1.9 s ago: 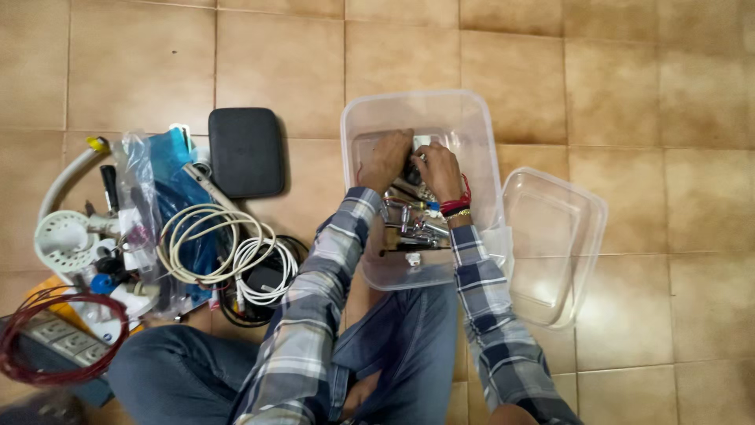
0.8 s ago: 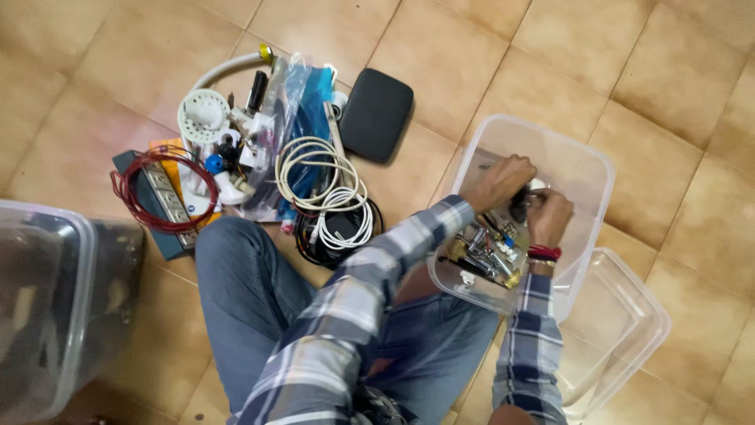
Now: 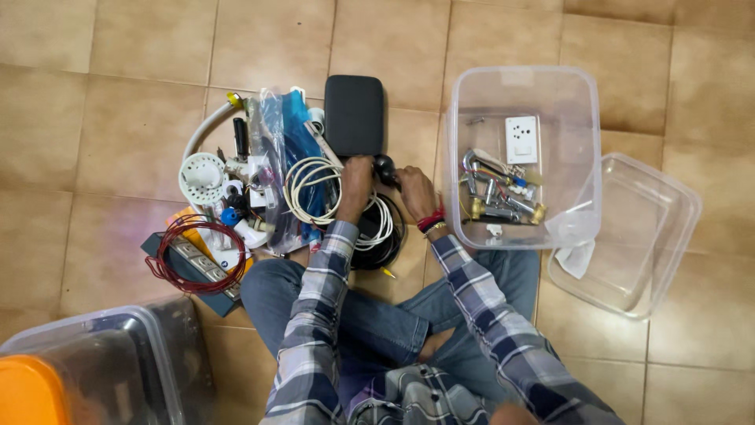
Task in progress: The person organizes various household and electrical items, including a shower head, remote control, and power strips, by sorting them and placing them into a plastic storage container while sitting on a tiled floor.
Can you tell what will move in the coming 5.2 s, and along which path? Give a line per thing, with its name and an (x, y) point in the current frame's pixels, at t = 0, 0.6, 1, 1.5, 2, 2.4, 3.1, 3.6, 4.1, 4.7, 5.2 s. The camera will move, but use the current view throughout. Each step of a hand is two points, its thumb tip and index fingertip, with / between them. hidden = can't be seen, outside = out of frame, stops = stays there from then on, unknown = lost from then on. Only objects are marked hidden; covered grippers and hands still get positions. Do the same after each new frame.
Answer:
bunch of black round knobs: (386, 171) (373, 182) stops
short chrome tap: (490, 191) (490, 191) (490, 191) (463, 170) (447, 176) (444, 176) (415, 218) (390, 193) (386, 201) (381, 209) (381, 209)
curved chrome faucet: (481, 164) (481, 164) (472, 163) (472, 179) (483, 189) (522, 196) (439, 247) (406, 211) (411, 239) (397, 235) (397, 235)
chrome valve with brass base: (524, 207) (524, 207) (524, 207) (524, 207) (524, 207) (524, 207) (524, 207) (524, 207) (524, 207) (508, 218) (509, 219)
left hand: (367, 166)/(370, 166) (447, 186)/(453, 177) (468, 184)/(480, 171) (459, 185)/(457, 183) (461, 204)/(457, 194) (474, 202)/(463, 200) (415, 223)/(398, 227) (388, 210)/(387, 203) (436, 217)/(439, 210) (477, 226)/(479, 219) (469, 221)/(470, 218)
right hand: (403, 180)/(398, 176) (485, 180)/(489, 172) (485, 187)/(487, 185) (481, 197)/(488, 179) (481, 206)/(492, 197) (518, 215)/(531, 209) (462, 257)/(467, 256) (402, 232)/(406, 216) (415, 262)/(417, 250) (522, 226)/(521, 217) (516, 231)/(524, 224)

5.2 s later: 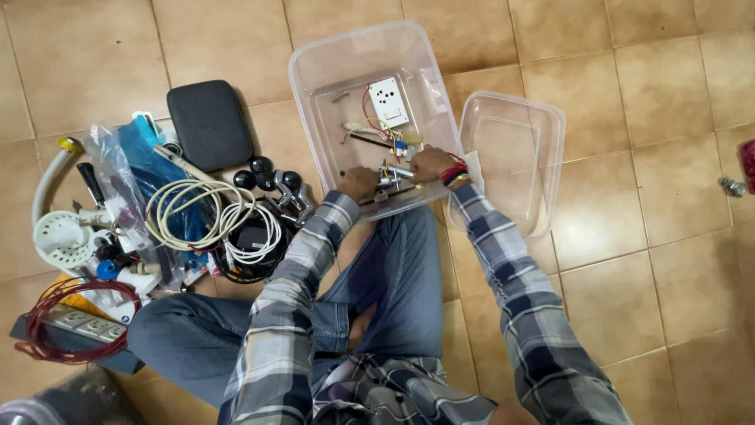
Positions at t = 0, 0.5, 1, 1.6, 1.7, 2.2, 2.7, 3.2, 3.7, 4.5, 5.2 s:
chrome valve with brass base: (382, 183) (315, 166) (261, 202) (268, 201) (266, 204) (257, 219) stops
chrome valve with brass base: (401, 172) (368, 175) (294, 217) (304, 247) stops
black plastic piece: (369, 141) (369, 141) (369, 141) (369, 141) (369, 141) (369, 141) (350, 180) (322, 191) (239, 244) (191, 229) hidden
small component with red wires: (382, 132) (382, 132) (382, 132) (382, 132) (382, 132) (382, 132) (366, 171) (354, 191) (333, 193) (233, 218) (233, 211)
left hand: (372, 187)/(372, 184) (314, 184)/(309, 184) (265, 209)/(257, 216) (274, 203)/(268, 206) (298, 199)/(300, 196) (382, 203)/(383, 191) (382, 197)/(388, 191) (325, 182)/(326, 168) (249, 241)/(251, 229) (202, 221)/(195, 210) (348, 185)/(353, 180)
right hand: (413, 181)/(420, 173) (384, 190)/(382, 188) (296, 222)/(300, 222) (339, 215)/(333, 210) (373, 174)/(371, 170) (376, 173)/(383, 136) (372, 185)/(369, 160) (356, 192)/(358, 189) (324, 198)/(324, 194) (230, 219)/(229, 211) (393, 158)/(398, 152)

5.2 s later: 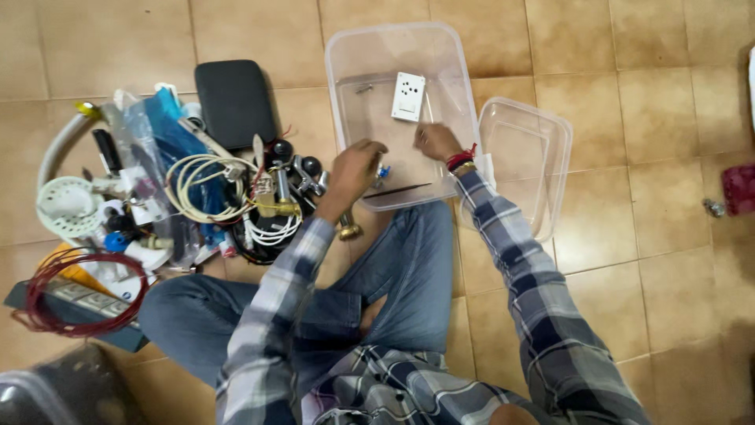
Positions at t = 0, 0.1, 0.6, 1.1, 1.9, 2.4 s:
white switch socket plate: (408, 97) (408, 97) (408, 97) (410, 87) (311, 142) (233, 181)
small blue and white valve: (382, 172) hidden hidden hidden (223, 160) hidden
thin dark metal blade: (398, 190) (398, 190) (404, 157) (410, 55) (319, 135) hidden
left hand: (376, 159)/(380, 154) (390, 159)/(392, 155) (376, 176)/(380, 164) (366, 86)/(365, 89) (240, 160)/(220, 160) (206, 194)/(193, 188)
right hand: (412, 142)/(416, 137) (413, 167)/(410, 158) (424, 165)/(421, 165) (411, 86)/(427, 77) (335, 137)/(331, 120) (251, 191)/(255, 177)

